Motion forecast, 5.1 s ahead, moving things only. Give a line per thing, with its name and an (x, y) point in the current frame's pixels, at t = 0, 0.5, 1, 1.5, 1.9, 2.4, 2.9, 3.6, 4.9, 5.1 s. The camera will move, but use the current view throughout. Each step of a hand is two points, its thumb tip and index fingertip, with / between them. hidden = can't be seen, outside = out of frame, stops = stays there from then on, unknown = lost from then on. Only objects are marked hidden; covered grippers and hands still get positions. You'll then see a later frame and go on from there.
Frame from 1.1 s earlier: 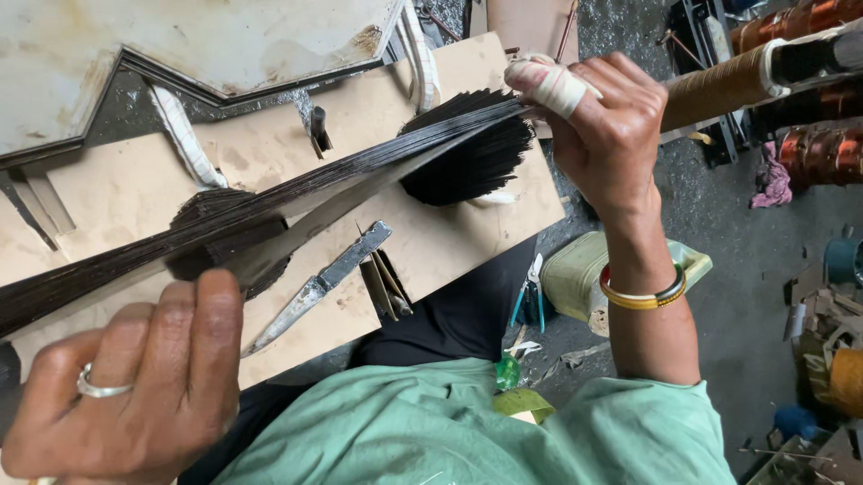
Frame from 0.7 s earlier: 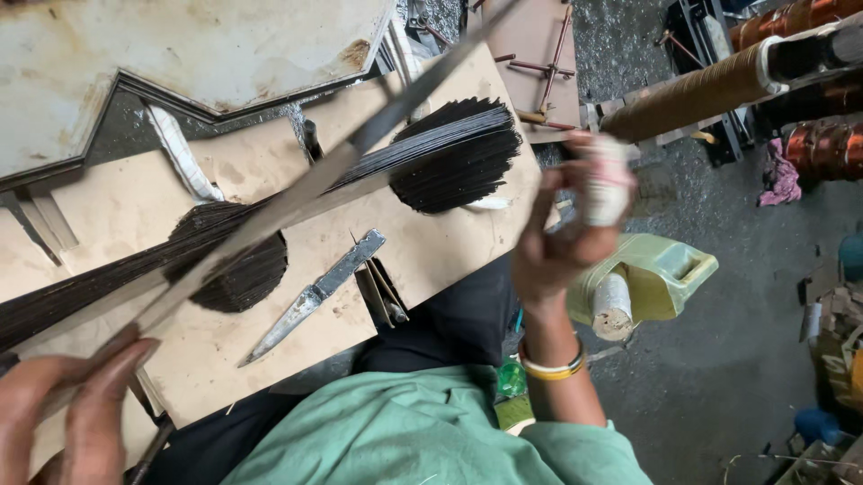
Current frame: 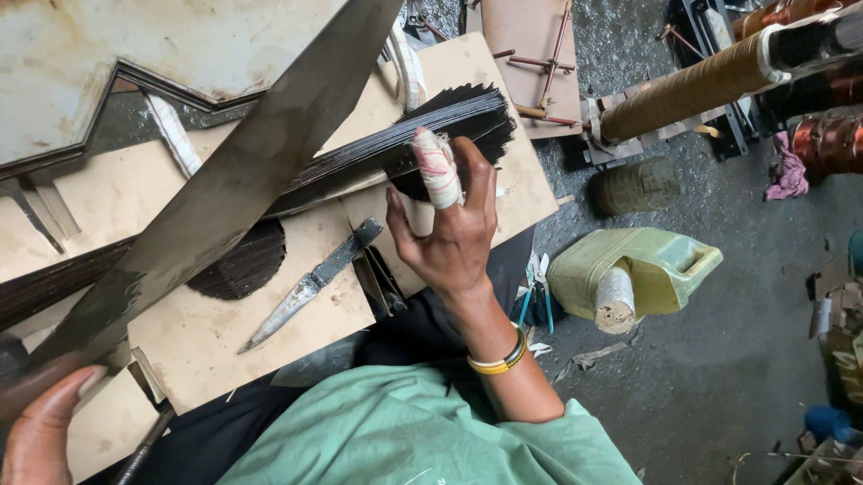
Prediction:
notched steel lamination sheet: (115, 303) (146, 324) (197, 292) (210, 268) (189, 265) (194, 378) (234, 344) (300, 284) (227, 293) (227, 293)
left hand: (140, 373)/(119, 361) (151, 378)/(127, 366) (186, 330)/(162, 314) (182, 289)/(165, 289) (167, 301)/(149, 292) (179, 393)/(159, 369) (155, 398)/(167, 369) outside (69, 314)/outside (49, 309)/outside
right hand: (396, 195)/(426, 137) (380, 198)/(417, 141) (487, 174)/(566, 150) (467, 121)/(536, 98) (466, 129)/(526, 106) (492, 192)/(554, 168) (435, 264)/(416, 243) (456, 209)/(465, 173) (248, 223)/(179, 189) (250, 220)/(188, 177)

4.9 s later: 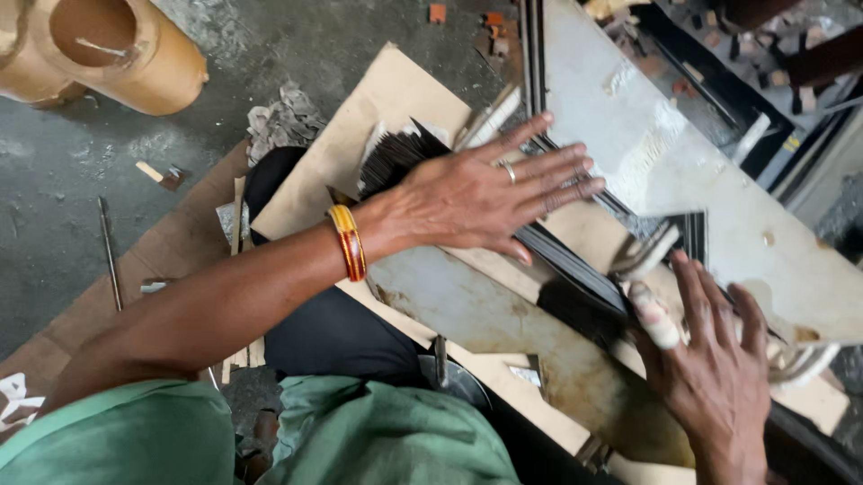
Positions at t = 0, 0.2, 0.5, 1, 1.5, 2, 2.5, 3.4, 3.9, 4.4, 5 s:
notched steel lamination sheet: hidden hidden hidden hidden (613, 301) (602, 300) (574, 302) (630, 382) outside outside (680, 375)
left hand: (530, 276)/(604, 183) (526, 262)/(598, 175) (506, 261)/(562, 234) (502, 271)/(549, 241) (484, 270)/(520, 238) (487, 270)/(517, 241) (525, 276)/(560, 266) (594, 372)/(581, 369) outside outside (654, 399)/outside
right hand: (630, 332)/(636, 283) (622, 325)/(645, 282) (659, 360)/(739, 339) (632, 379)/(707, 367) (653, 383)/(703, 374) (675, 396)/(707, 384) (783, 438)/(816, 432) outside outside outside (704, 473)/(659, 363)

